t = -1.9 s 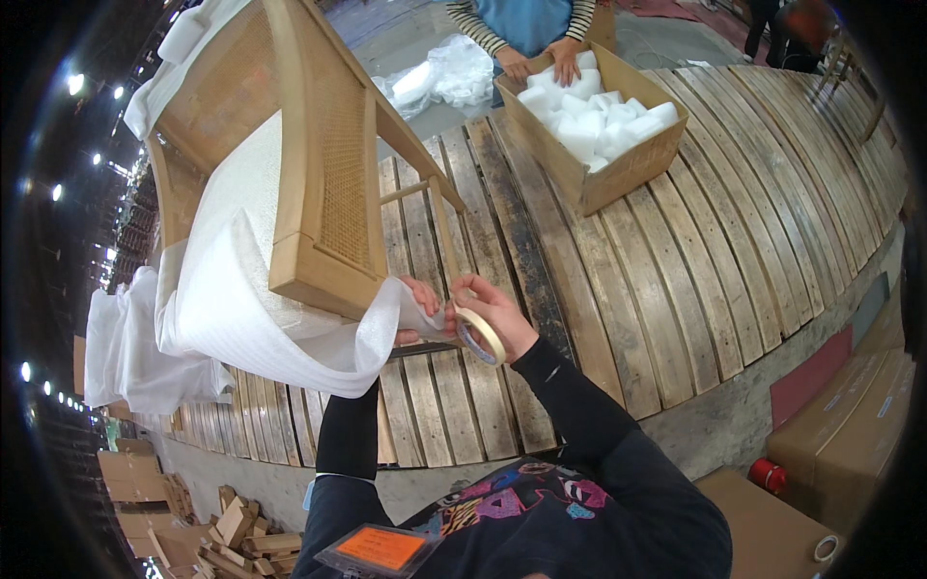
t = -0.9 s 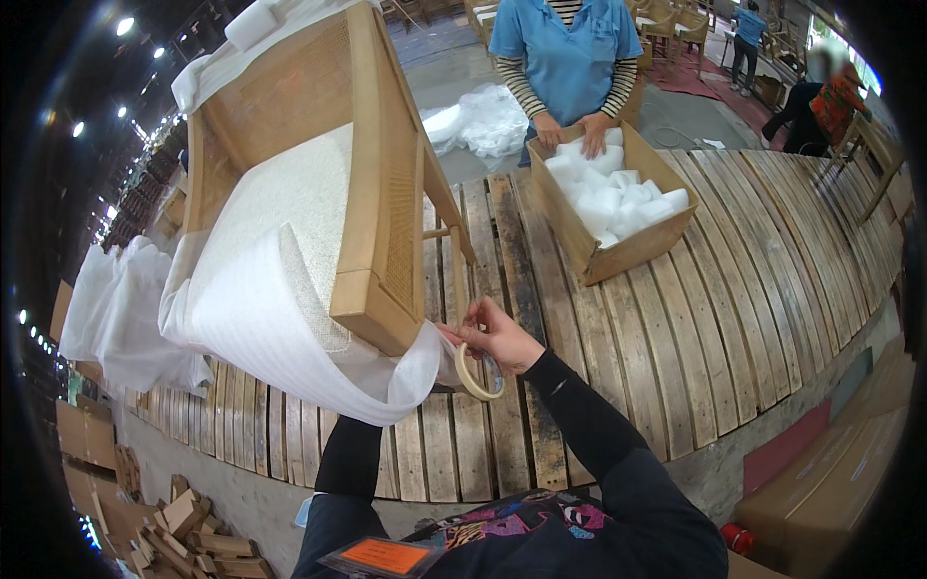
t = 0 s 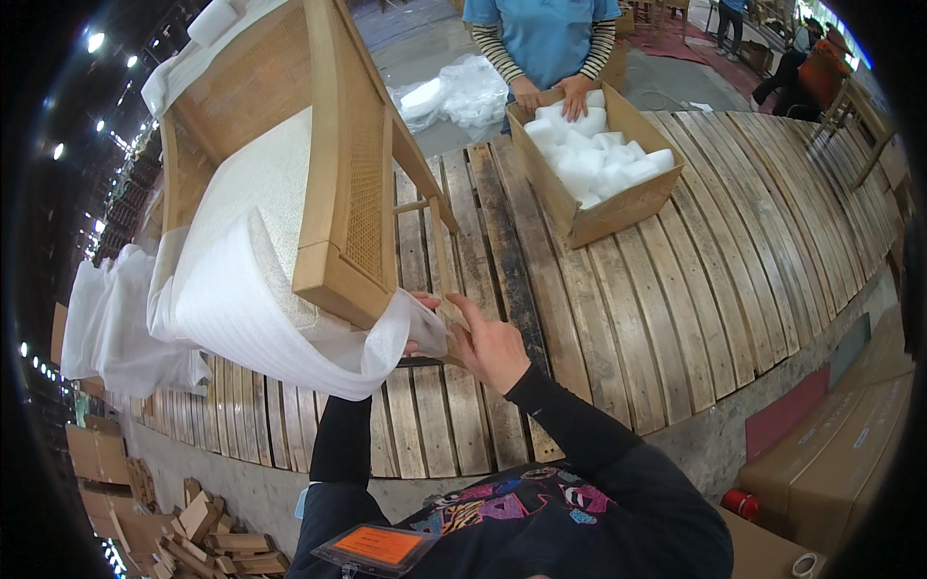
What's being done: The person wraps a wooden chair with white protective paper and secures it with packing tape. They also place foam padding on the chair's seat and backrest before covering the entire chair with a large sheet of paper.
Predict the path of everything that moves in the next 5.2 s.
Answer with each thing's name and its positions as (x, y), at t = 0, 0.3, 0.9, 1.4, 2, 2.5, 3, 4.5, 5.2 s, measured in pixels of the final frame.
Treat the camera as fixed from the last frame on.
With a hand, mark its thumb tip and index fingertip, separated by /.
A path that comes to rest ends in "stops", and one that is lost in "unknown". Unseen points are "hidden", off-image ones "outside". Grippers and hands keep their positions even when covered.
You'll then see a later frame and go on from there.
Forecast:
roll of masking tape: (456, 327) (464, 320) (465, 332) (450, 377) (442, 379) (454, 349) (453, 353) (417, 267) (469, 322)
left hand: (420, 350)/(428, 296) (417, 351)/(424, 296) (415, 354)/(424, 310) (413, 361)/(417, 329) (408, 358)/(419, 325) (418, 343)/(422, 295) (425, 366)/(404, 359) (351, 291)/(355, 285) (373, 285)/(390, 279)
right hand: (461, 337)/(457, 307) (460, 321)/(460, 300) (449, 310)/(446, 312) (438, 326)/(443, 343) (421, 334)/(423, 355) (422, 333)/(406, 289) (434, 335)/(403, 280) (445, 328)/(418, 298) (481, 357)/(487, 345)

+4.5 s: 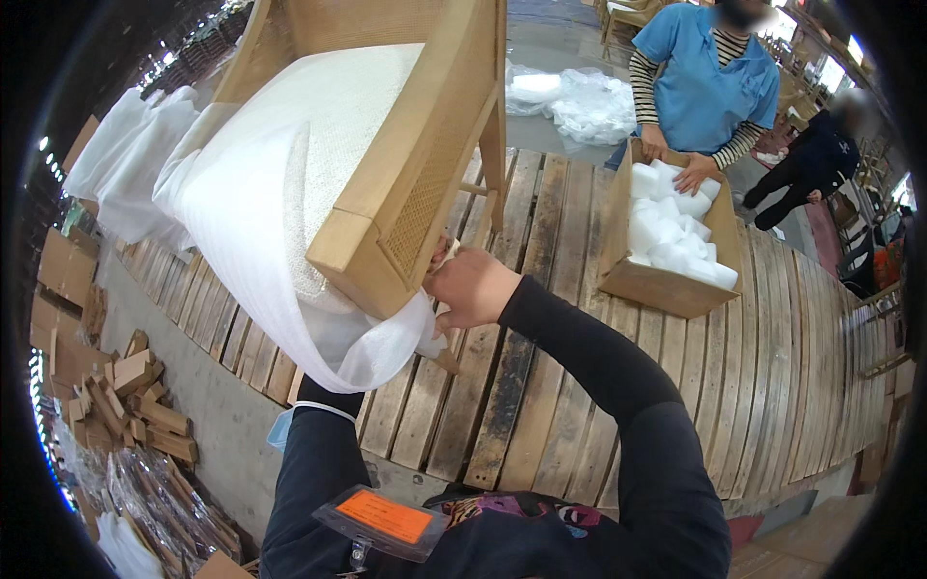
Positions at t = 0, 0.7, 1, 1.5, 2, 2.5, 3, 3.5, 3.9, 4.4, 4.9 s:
roll of masking tape: (450, 253) (476, 343) (425, 381) (364, 369) (409, 304) (454, 241) (451, 253) hidden hidden hidden (544, 419)
small white foam wrap sheet: (261, 261) (278, 252) (262, 253) (262, 253) (262, 253) (262, 253) (262, 253) (273, 258) (275, 274) (278, 248) (261, 243)
left hand: (373, 242)/(380, 238) (398, 250)/(417, 250) (380, 377)/(403, 387) (326, 343)/(334, 355) (334, 245)/(346, 247) (362, 227)/(373, 225) (379, 220)/(390, 214) (397, 339)/(390, 291) (411, 320)/(399, 281) (420, 319)/(419, 280) (259, 308)/(255, 303)
right hand: (449, 330)/(437, 287) (472, 380)/(483, 371) (412, 420)/(421, 409) (449, 340)/(443, 319) (428, 286)/(408, 281) (427, 297)/(418, 289) (419, 296)/(413, 288) (428, 299)/(427, 290) (424, 302)/(426, 299) (518, 388)/(519, 385) (524, 426)/(525, 422)

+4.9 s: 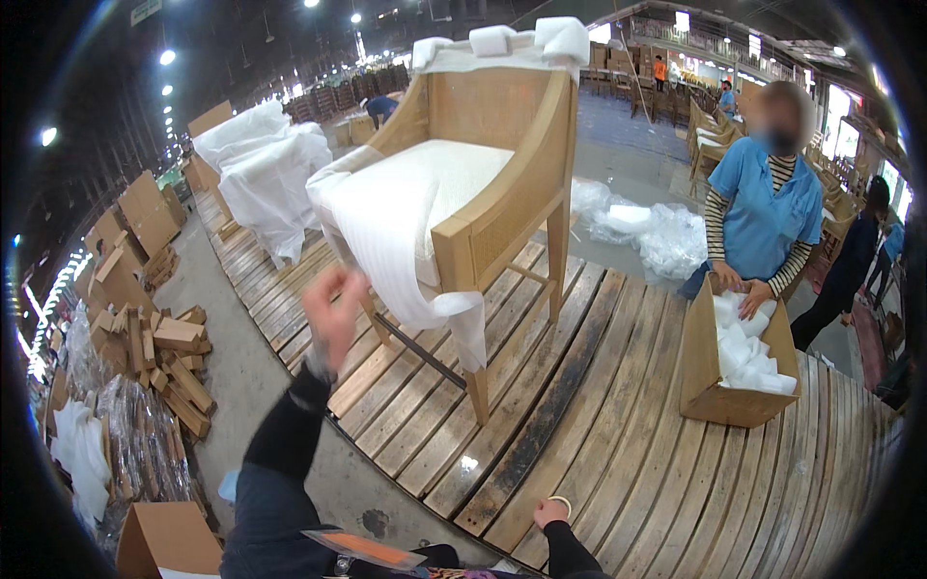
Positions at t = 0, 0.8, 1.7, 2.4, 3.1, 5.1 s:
small white foam wrap sheet: (388, 239) (391, 179) (443, 157) (501, 230) (498, 229) (474, 241)
left hand: (368, 278)/(364, 278) (320, 122)/(327, 123) (375, 60)/(373, 65) (541, 115)/(531, 114) (526, 94)/(518, 99) (488, 131)/(515, 181)
right hand: (536, 511)/(538, 509) (438, 256)/(512, 196) (520, 172)/(513, 195) (529, 161)/(537, 152) (532, 276)/(540, 273) (484, 192)/(486, 171)

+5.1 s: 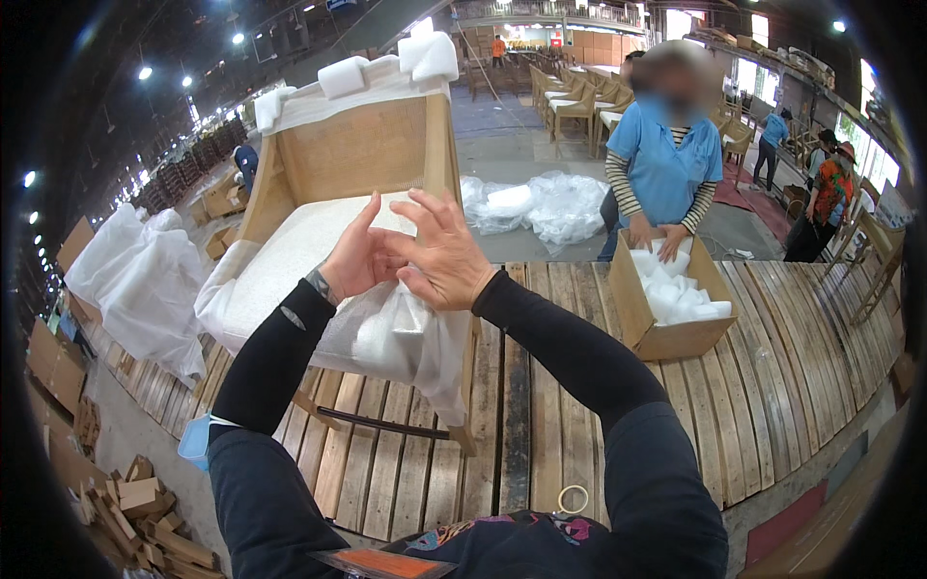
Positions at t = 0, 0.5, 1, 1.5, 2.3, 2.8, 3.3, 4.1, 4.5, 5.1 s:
roll of masking tape: (574, 499) (574, 499) (574, 499) (574, 499) (574, 499) (574, 499) (574, 499) (637, 510) (689, 479) (709, 464)
wooden chair with white seat: (340, 232) (340, 232) (340, 232) (340, 232) (340, 232) (340, 232) (340, 232) (328, 250) (330, 251) (299, 237)
small white foam wrap sheet: (406, 326) (414, 318) (410, 326) (404, 334) (399, 321) (402, 327) (402, 327) (402, 327) (439, 304) (409, 254)
left hand: (376, 191)/(419, 237) (426, 229)/(416, 211) (443, 238)/(420, 227) (343, 257)/(335, 245) (421, 346)/(377, 281) (453, 489)/(444, 487) (405, 568)/(401, 568) (429, 410)/(415, 389) (452, 392)/(443, 385) (428, 340)/(421, 336)
right hand: (402, 273)/(393, 244) (406, 257)/(403, 206) (555, 339)/(542, 313) (523, 373)/(515, 355) (413, 364)/(439, 297) (576, 518)/(581, 522) (587, 546)/(588, 537) (613, 532)/(621, 522) (660, 498)/(670, 491) (681, 491)/(689, 481)

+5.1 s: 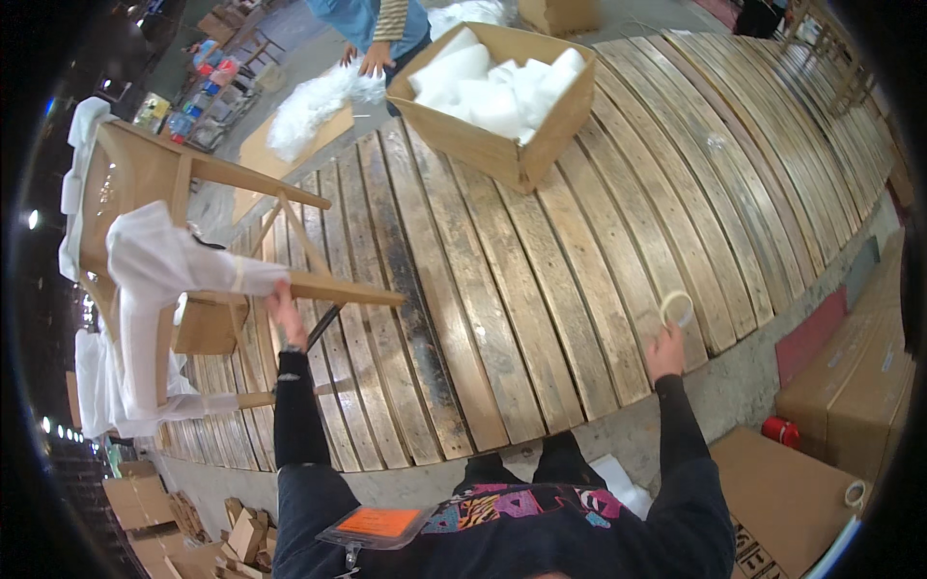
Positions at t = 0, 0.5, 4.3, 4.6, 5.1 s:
roll of masking tape: (676, 310) (668, 271) (638, 325) stops
wooden chair with white seat: (145, 275) (179, 223) (211, 146) stops
small white foam wrap sheet: (167, 258) (271, 107) (225, 112) stops
left hand: (278, 282)/(279, 278) (362, 158)/(343, 168) (390, 491)/(391, 487) (391, 510)/(392, 507) (381, 517)/(383, 512)
right hand: (654, 342)/(663, 327) (650, 310)/(658, 299) unknown

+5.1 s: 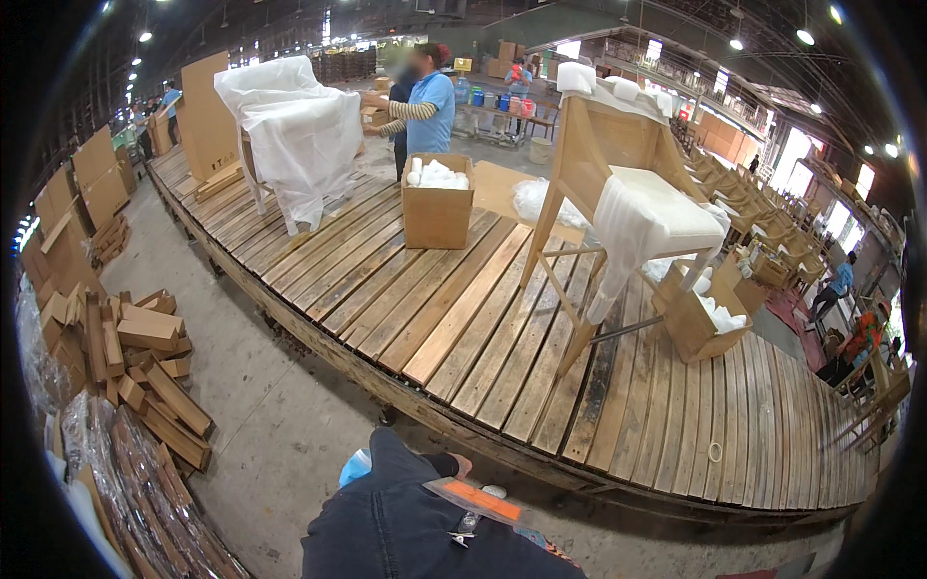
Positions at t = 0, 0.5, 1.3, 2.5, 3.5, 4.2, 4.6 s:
large white wrapping sheet: hidden hidden outside outside outside outside (779, 557)
left hand: (459, 478)/(458, 476) (472, 477)/(463, 477) (463, 482)/(461, 482) (493, 490)/(492, 489) (749, 573)/(751, 574) (879, 414)/(880, 420) (819, 187)/(818, 177)

